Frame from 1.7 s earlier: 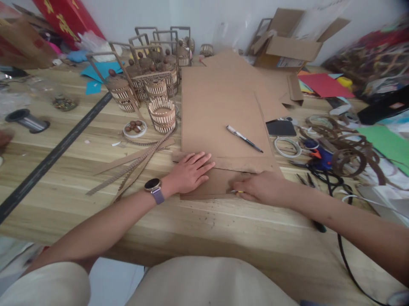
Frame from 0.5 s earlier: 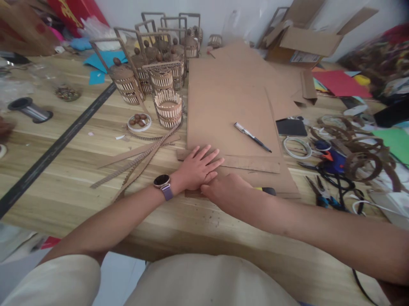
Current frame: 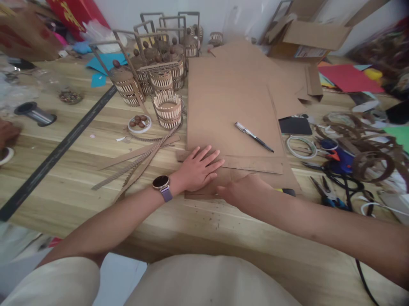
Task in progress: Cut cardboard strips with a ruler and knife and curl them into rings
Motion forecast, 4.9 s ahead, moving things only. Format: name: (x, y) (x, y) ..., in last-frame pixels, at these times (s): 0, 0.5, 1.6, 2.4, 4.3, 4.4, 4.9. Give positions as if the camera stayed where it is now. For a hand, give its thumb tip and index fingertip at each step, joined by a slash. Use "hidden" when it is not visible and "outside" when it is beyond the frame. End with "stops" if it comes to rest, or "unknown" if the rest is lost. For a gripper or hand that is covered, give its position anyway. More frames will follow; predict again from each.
yellow and black utility knife: (263, 190) (262, 188) (257, 191) hidden (245, 193) (234, 190) (252, 192)

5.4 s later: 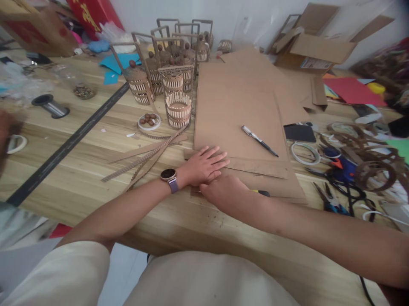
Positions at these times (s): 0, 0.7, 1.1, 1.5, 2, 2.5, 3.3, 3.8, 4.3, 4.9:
yellow and black utility knife: (261, 193) (351, 203) (288, 213) (234, 222) (259, 230) stops
brown ruler strip: (236, 164) (236, 164) (236, 164) (239, 159) (237, 150) stops
left hand: (220, 173)/(228, 162) (219, 172)/(228, 161) (218, 171)/(227, 161) (221, 161)/(226, 155) (207, 165)/(205, 154) unknown
right hand: (219, 191)/(210, 192) (288, 195)/(275, 196) unknown

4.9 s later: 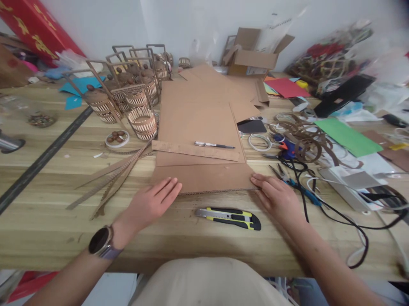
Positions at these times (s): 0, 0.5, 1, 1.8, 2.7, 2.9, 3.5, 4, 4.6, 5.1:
yellow and black utility knife: (229, 218) (223, 216) (249, 214) (266, 206) (291, 197) (291, 202) (277, 213) (276, 218) (276, 217) (280, 219)
left hand: (166, 194)/(179, 186) (170, 200)/(181, 193) (168, 206)/(180, 198) (161, 205)/(175, 200) (211, 204)/(211, 195) (210, 204)/(213, 195) (199, 206)/(206, 197) (196, 207)/(210, 198) (194, 208)/(208, 201) (193, 207)/(206, 202)
right hand: (255, 188)/(247, 182) (232, 226)/(228, 209) (245, 216)/(244, 211) (270, 199)/(262, 214) (285, 204)/(289, 192) (294, 212)/(290, 199) (288, 222)/(275, 205) (288, 230)/(275, 210) (290, 228)/(275, 210) (299, 231)/(282, 212)

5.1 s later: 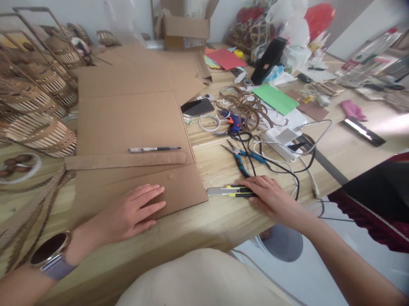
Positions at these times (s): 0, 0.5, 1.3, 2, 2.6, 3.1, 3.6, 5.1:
yellow and black utility knife: (236, 191) (236, 196) (233, 189) (230, 188) (233, 188) (234, 174) (223, 176) (224, 189)
left hand: (152, 216)/(165, 205) (153, 215)/(167, 206) (163, 200)/(177, 196) (165, 199)/(179, 195) (166, 201)/(175, 190) (163, 202)/(170, 192) (161, 203)/(169, 193) (167, 199)/(181, 193)
right hand: (251, 197)/(237, 185) (248, 200)/(233, 189) (242, 196)/(231, 182) (234, 195)/(226, 181) (236, 193)/(227, 180) (236, 180)/(224, 170) (224, 181)/(210, 174) (227, 193)/(217, 180)

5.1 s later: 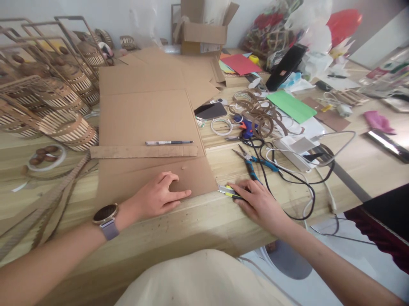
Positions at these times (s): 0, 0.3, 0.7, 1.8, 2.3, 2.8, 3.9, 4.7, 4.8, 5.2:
yellow and black utility knife: (233, 194) (235, 187) (235, 190) (228, 193) (230, 189) (231, 185) (225, 187) (224, 193) (224, 188) (227, 191)
left hand: (177, 198)/(190, 194) (183, 192)/(195, 187) (185, 190)/(196, 184) (179, 183)/(189, 174) (186, 183)/(195, 173) (174, 192)/(183, 178) (161, 188)/(172, 175) (159, 186)/(170, 176) (161, 186)/(171, 175) (164, 185)/(174, 175)
right hand: (236, 198)/(226, 184) (235, 192)/(228, 177) (234, 194)/(228, 180) (228, 196)/(225, 182) (230, 193)/(227, 179) (228, 189)/(227, 177) (223, 191)/(219, 177) (224, 195)/(219, 182) (224, 193)/(220, 180) (225, 193)/(222, 180)

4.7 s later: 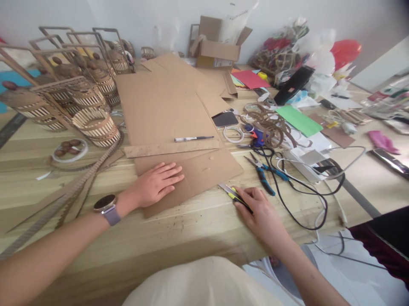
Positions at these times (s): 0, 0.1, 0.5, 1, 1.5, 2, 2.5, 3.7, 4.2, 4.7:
yellow and black utility knife: (237, 198) (236, 193) (239, 196) (235, 196) (231, 196) (233, 198) (228, 201) (209, 210) (215, 217) (226, 210)
left hand: (174, 186)/(184, 177) (176, 186)/(185, 177) (180, 185)/(189, 176) (180, 185)/(188, 176) (183, 185)/(189, 175) (180, 182)/(189, 174) (180, 182)/(190, 174) (180, 181)/(189, 174) (178, 177)/(186, 169) (173, 169)/(179, 165)
right hand: (237, 200)/(231, 187) (236, 197)/(232, 185) (238, 198)/(234, 185) (235, 201)/(230, 188) (230, 199)/(225, 186) (233, 200)/(230, 186) (228, 207)/(223, 192) (211, 218)/(205, 203) (217, 223)/(211, 205) (229, 215)/(224, 198)

